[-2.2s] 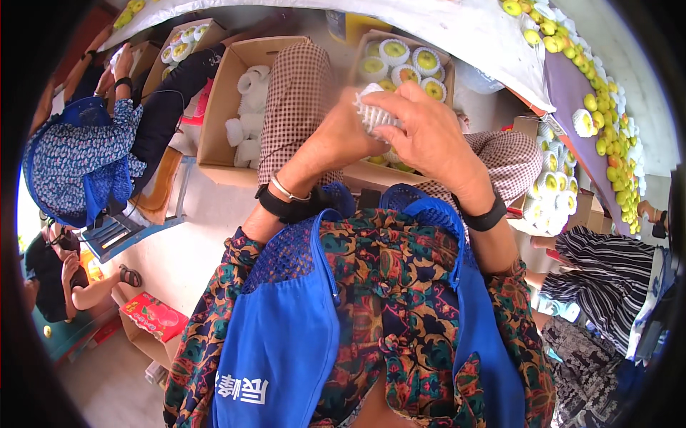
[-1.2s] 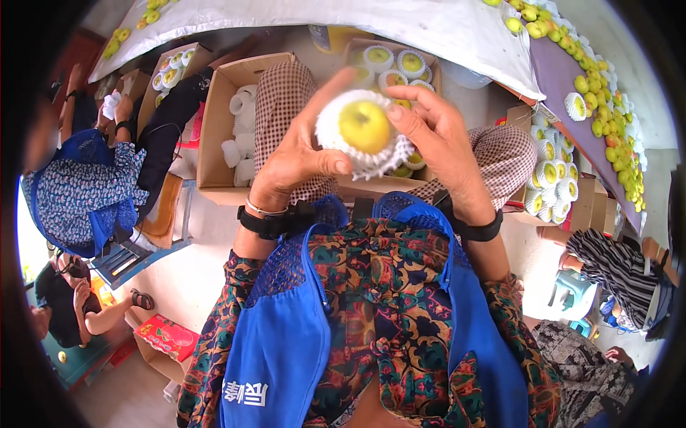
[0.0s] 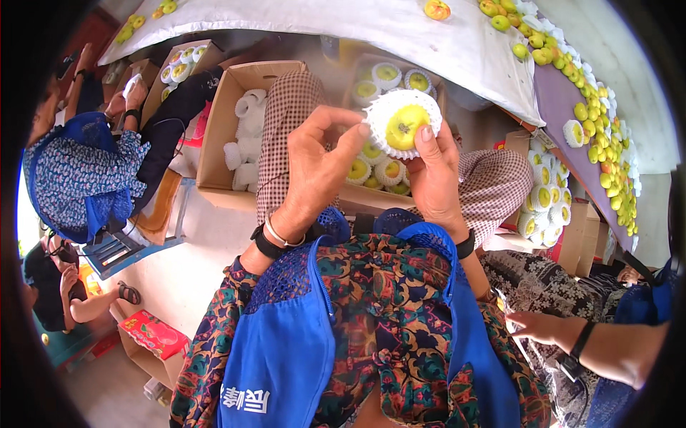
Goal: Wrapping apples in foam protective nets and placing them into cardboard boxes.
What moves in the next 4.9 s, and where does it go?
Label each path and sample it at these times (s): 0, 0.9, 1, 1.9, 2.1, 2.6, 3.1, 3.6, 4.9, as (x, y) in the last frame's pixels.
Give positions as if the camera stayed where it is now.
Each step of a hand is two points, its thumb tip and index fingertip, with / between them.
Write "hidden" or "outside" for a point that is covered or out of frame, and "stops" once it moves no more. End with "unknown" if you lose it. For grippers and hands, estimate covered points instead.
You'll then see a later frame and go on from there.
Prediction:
yellow-green apple in white foam net: (405, 124) (372, 120) (372, 120) (380, 127) (391, 130) (398, 128) (383, 142) (376, 161) (382, 112)
left hand: (362, 129)/(359, 123) (344, 106)/(368, 99) (342, 105)/(371, 99) (357, 126)/(349, 90) (368, 126)/(356, 93) (366, 118)/(370, 101) (372, 131)/(375, 118) (375, 145)/(369, 143) (218, 104)/(225, 92)
right hand: (431, 121)/(409, 105) (411, 124)/(393, 113) (395, 133)/(390, 115) (387, 131)/(397, 103) (390, 131)/(383, 116) (397, 134)/(395, 113) (389, 147)/(389, 126) (361, 187)/(378, 128) (379, 130)/(404, 100)

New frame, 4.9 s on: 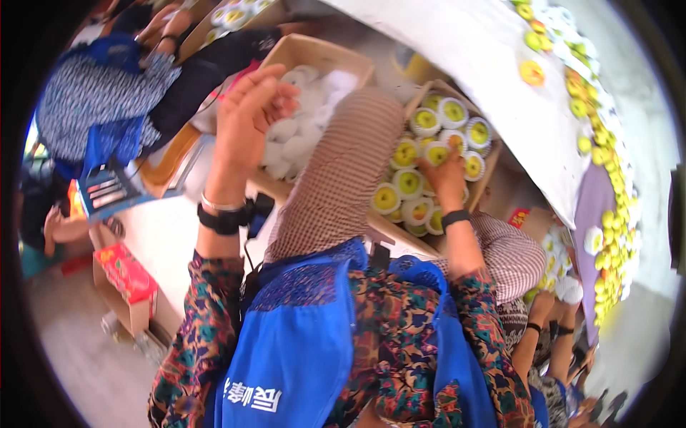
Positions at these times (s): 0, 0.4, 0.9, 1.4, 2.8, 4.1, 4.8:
white foam net sleeve: hidden hidden hidden (320, 93) (449, 176) (448, 192) (479, 192)
left hand: (273, 88)/(284, 74) (270, 166)/(275, 161) (323, 133)/(321, 120) (303, 105)/(291, 86) (428, 167)/(428, 155) (428, 194)/(446, 158) (281, 223)/(280, 226)
right hand: (422, 163)/(457, 142) (438, 168)/(464, 160) (448, 189)/(461, 186) (444, 152)/(451, 137) (466, 186)/(455, 189) (472, 198)/(464, 197) (504, 206)/(502, 195)

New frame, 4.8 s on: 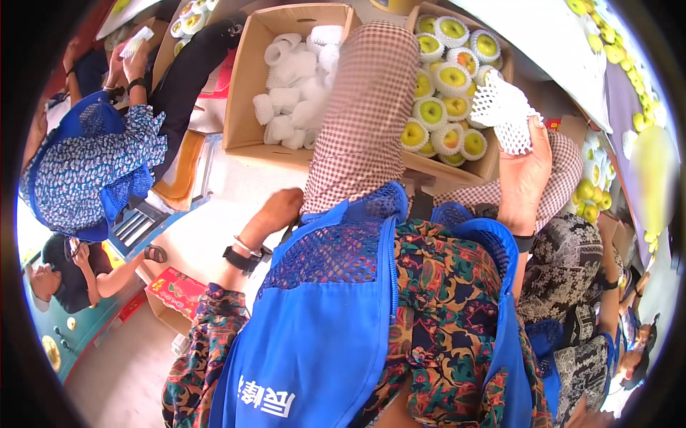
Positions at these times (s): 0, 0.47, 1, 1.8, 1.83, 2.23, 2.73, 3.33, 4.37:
white foam net sleeve: (504, 110) (573, 126) (581, 74) (496, 163) (498, 166) (491, 181) (504, 159) (498, 157) (463, 131)
left hand: (305, 198)/(306, 201) (311, 217)/(311, 217) (308, 211)/(305, 213) (316, 193)/(313, 196) (316, 193)/(313, 196) (313, 188)/(307, 193) (295, 203)/(289, 205) (412, 193)/(429, 156) (434, 132)/(427, 86)
right hand: (536, 121)/(531, 109) (602, 141)/(598, 124) (589, 68)/(583, 57) (491, 140)/(496, 144) (492, 142)/(495, 144) (487, 159)/(494, 167) (511, 128)/(524, 142) (537, 155)/(525, 139) (483, 163)/(484, 156)

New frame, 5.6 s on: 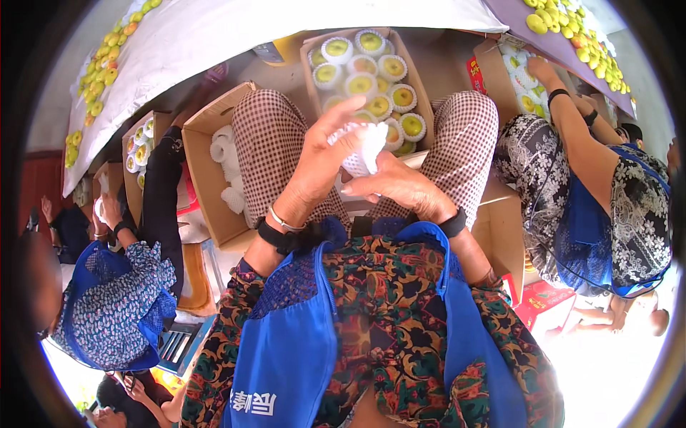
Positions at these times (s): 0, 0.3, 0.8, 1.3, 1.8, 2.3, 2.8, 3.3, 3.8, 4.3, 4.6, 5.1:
white foam net sleeve: (362, 147) (350, 161) (329, 171) (351, 138) (337, 47) (310, 35) (320, 30) (318, 20) (364, 26) (375, 34) (390, 38) (390, 46)
yellow apple with red blush: hidden hidden hidden outside outside outside outside outside (402, 53) (397, 47) (412, 38) (410, 42)
left hand: (368, 137)/(362, 104) (362, 133)/(358, 114) (297, 109)/(323, 110) (421, 130)/(419, 128) (269, 31)/(297, 26) (293, 21)/(306, 22) (296, 19)/(311, 19) (304, 11)/(307, 10) (351, 30)/(353, 14) (366, 38)/(362, 29) (377, 37)/(377, 38) (381, 50)/(382, 48)
right hand: (350, 187)/(349, 177) (341, 194)/(342, 188) (326, 195)/(332, 175) (318, 126)/(328, 126) (342, 75)/(346, 68) (365, 5)/(369, 0) outside outside/(356, 2) (398, 63)/(399, 52) (393, 73)/(400, 46) (433, 60)/(412, 41) (425, 65)/(412, 43)

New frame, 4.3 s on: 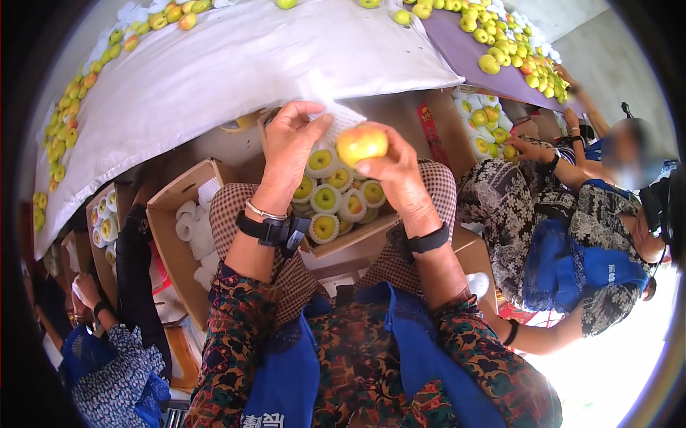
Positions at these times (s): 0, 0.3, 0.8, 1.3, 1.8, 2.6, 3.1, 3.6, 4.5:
white foam net sleeve: (334, 113) (350, 121) (351, 130) (336, 123) (341, 127) (341, 123) (354, 128) (359, 120) (350, 133)
yellow apple with red blush: (362, 146) (379, 138) (377, 142) (348, 163) (343, 161) (347, 142) (353, 150) (360, 135) (350, 137)
left hand: (326, 120)/(320, 108) (337, 120)/(336, 117) (342, 135)/(342, 129) (328, 123)/(317, 119) (340, 134)/(332, 124) (322, 124)/(332, 116) (333, 129)/(338, 121) (338, 130)/(337, 121) (355, 143)/(346, 114)
right hand: (357, 167)/(361, 128) (398, 152)/(374, 123) (390, 157)/(373, 124) (361, 182)/(358, 131) (362, 175)/(354, 134) (358, 148)/(356, 123) (349, 160)/(360, 122) (353, 140)/(365, 115) (367, 113)/(370, 111)

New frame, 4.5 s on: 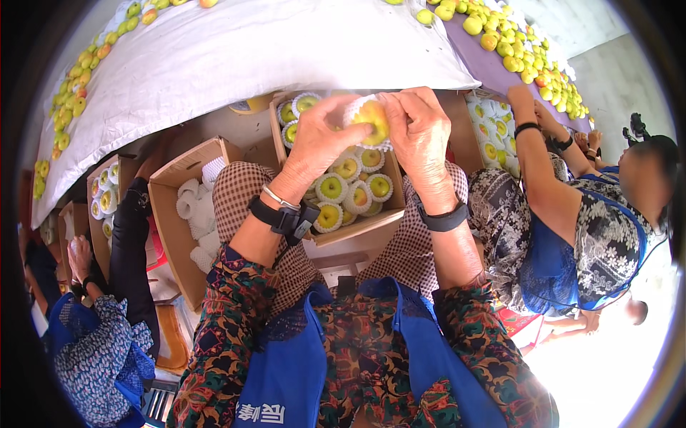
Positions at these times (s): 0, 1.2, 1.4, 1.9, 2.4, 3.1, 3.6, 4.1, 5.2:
white foam net sleeve: (368, 121) (365, 114) (376, 114) (362, 121) (351, 124) (354, 125) (352, 123) (350, 122) (360, 151)
yellow apple with red blush: (370, 122) (364, 112) (375, 113) (357, 115) (338, 117) (343, 122) (350, 123) (354, 124) (360, 149)
left hand: (371, 131)/(364, 102) (353, 106)/(357, 101) (357, 107)/(363, 106) (352, 96)/(350, 89) (324, 86)/(336, 93) (330, 93)/(341, 104) (336, 93)/(346, 102) (333, 92)/(351, 94) (343, 101)/(368, 113)
right hand: (387, 102)/(390, 100) (380, 127)/(393, 97) (369, 143)/(382, 102) (350, 139)/(364, 113) (356, 155)/(378, 145) (361, 136)/(366, 129) (350, 143)/(355, 103) (345, 143)/(380, 93) (357, 127)/(367, 119)

